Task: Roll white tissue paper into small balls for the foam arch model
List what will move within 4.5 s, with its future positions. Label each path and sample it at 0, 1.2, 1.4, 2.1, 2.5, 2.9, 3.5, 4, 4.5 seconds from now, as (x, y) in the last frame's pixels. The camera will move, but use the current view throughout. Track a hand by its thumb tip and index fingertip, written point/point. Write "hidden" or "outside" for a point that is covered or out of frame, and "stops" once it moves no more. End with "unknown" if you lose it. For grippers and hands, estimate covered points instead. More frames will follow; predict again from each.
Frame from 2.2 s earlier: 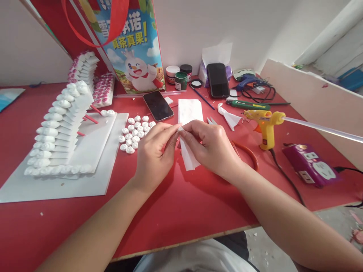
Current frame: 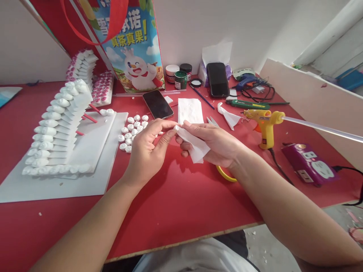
white tissue piece rolled into a ball: (191, 142) (180, 128) (181, 131) (189, 137) (178, 128) (179, 127) (179, 129) (187, 137) (177, 127)
left hand: (177, 130)/(181, 129) (175, 131)/(186, 124) (176, 132)/(188, 123) (175, 129)/(183, 124) (177, 130)/(183, 125) (177, 131)/(186, 122) (179, 130)/(185, 125) (176, 128)/(183, 124) (177, 130)/(179, 122)
right hand: (179, 121)/(180, 134) (178, 128)/(178, 135) (180, 128)/(180, 133) (186, 111)/(178, 131) (177, 128)/(177, 140) (181, 131)/(187, 148) (178, 130)/(177, 142) (178, 122)/(181, 138) (175, 128)/(182, 131)

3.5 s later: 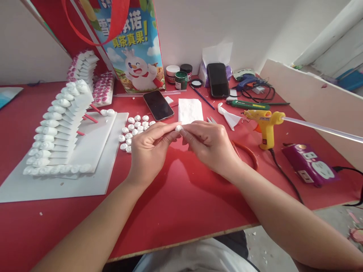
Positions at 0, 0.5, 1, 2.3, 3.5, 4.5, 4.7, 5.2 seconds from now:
white tissue piece rolled into a ball: (179, 129) (187, 137) (178, 127) (187, 134) (182, 128) (183, 131) (178, 127) (181, 127)
left hand: (179, 131)/(186, 125) (177, 129)/(183, 124) (177, 130)/(179, 122) (176, 129)/(183, 124) (178, 133)/(187, 120) (176, 127)/(179, 119) (176, 128)/(178, 121) (179, 131)/(189, 118)
right hand: (179, 130)/(177, 142) (178, 122)/(181, 138) (176, 129)/(182, 131) (186, 113)/(185, 125) (180, 128)/(183, 137) (185, 116)/(178, 133) (176, 129)/(177, 133) (180, 127)/(184, 137)

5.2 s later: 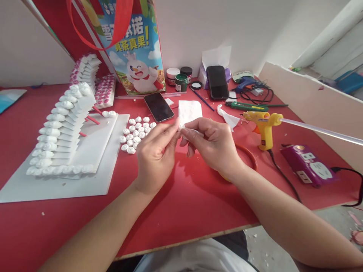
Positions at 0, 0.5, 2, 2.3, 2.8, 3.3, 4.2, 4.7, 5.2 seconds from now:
white tissue piece rolled into a ball: (181, 128) (181, 130) (179, 129) (183, 132) (183, 133) (185, 135) (182, 135) (178, 128) (177, 127)
left hand: (179, 132)/(189, 119) (181, 134)/(191, 127) (178, 131)/(186, 121) (181, 133)/(185, 123) (178, 130)/(188, 125) (179, 133)/(190, 127) (181, 134)/(192, 130) (178, 131)/(187, 124) (174, 128)/(186, 122)
right hand: (181, 128)/(184, 138) (181, 131)/(185, 141) (177, 129)/(179, 140) (183, 130)/(182, 139) (182, 122)/(181, 138) (183, 124)/(182, 135) (182, 139)/(188, 141) (176, 132)/(186, 134) (181, 123)/(185, 133)

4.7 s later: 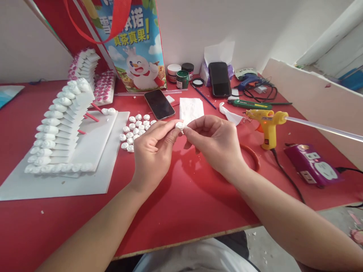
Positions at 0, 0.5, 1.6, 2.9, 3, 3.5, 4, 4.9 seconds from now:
left hand: (180, 129)/(189, 122) (176, 127)/(188, 120) (184, 134)/(187, 126) (182, 134)/(189, 125) (183, 134)/(188, 125) (187, 133)/(187, 126) (186, 135)/(187, 127) (185, 133)/(183, 127)
right hand: (178, 131)/(188, 133) (184, 121)/(187, 131) (190, 134)/(189, 140) (178, 132)/(189, 134) (177, 131)/(190, 135) (190, 133)/(193, 138) (189, 138)/(189, 140) (191, 136)/(190, 143)

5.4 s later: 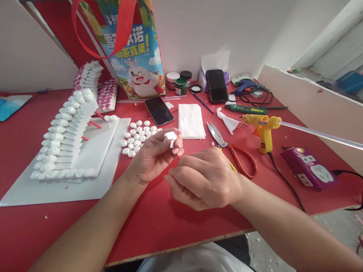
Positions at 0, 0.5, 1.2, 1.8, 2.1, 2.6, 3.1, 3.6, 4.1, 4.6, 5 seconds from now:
white tissue piece rolled into a ball: (171, 138) (172, 135) (167, 128) (162, 124) (163, 125) (167, 127) stops
yellow hot glue gun: (264, 128) (264, 128) (288, 115) (219, 126) (207, 134) (206, 136) (207, 137) (209, 136) (212, 134) (212, 137) (209, 137)
left hand: (178, 138)/(179, 134) (175, 135)/(175, 132) (170, 129)/(167, 133) (163, 124)/(156, 134) (166, 127)/(161, 135) (170, 128)/(163, 136) (170, 129)/(163, 138) (169, 129)/(163, 138) (169, 129)/(162, 138) (174, 130)/(166, 130) (174, 130)/(166, 130)
right hand: (171, 178)/(180, 183) (225, 158)/(229, 164) (266, 130)/(272, 140) (206, 131)/(205, 151) (196, 140)/(204, 156) (193, 143)/(201, 155) (195, 142)/(204, 155) (196, 142)/(205, 154) (199, 140)/(207, 152) (197, 144)/(205, 157) (195, 143)/(203, 155)

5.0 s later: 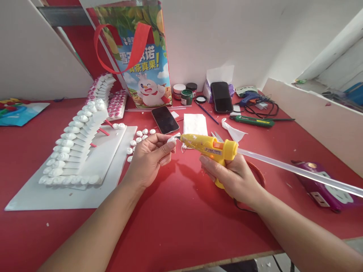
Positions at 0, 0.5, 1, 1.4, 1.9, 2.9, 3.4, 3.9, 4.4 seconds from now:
white tissue piece rolled into a ball: (172, 140) (174, 139) (174, 141) (174, 141) (175, 142) (180, 149) (181, 151) (184, 151) (185, 153)
yellow hot glue gun: (216, 151) (218, 148) (216, 151) (217, 148) (251, 125) (265, 137) stops
left hand: (179, 141)/(172, 141) (178, 142)/(171, 141) (182, 143)/(174, 142) (182, 143)/(174, 142) (183, 144)/(175, 143) (189, 149)/(181, 148) (189, 150)/(182, 149) (190, 153)/(184, 151) (191, 154)/(185, 154)
right hand: (201, 156)/(208, 168) (204, 153)/(214, 166) (200, 157)/(211, 171) (203, 153)/(216, 169) (237, 128)/(233, 143) (249, 144)/(263, 152) (211, 147)/(203, 144) (193, 143)/(192, 149) (194, 149)/(194, 151)

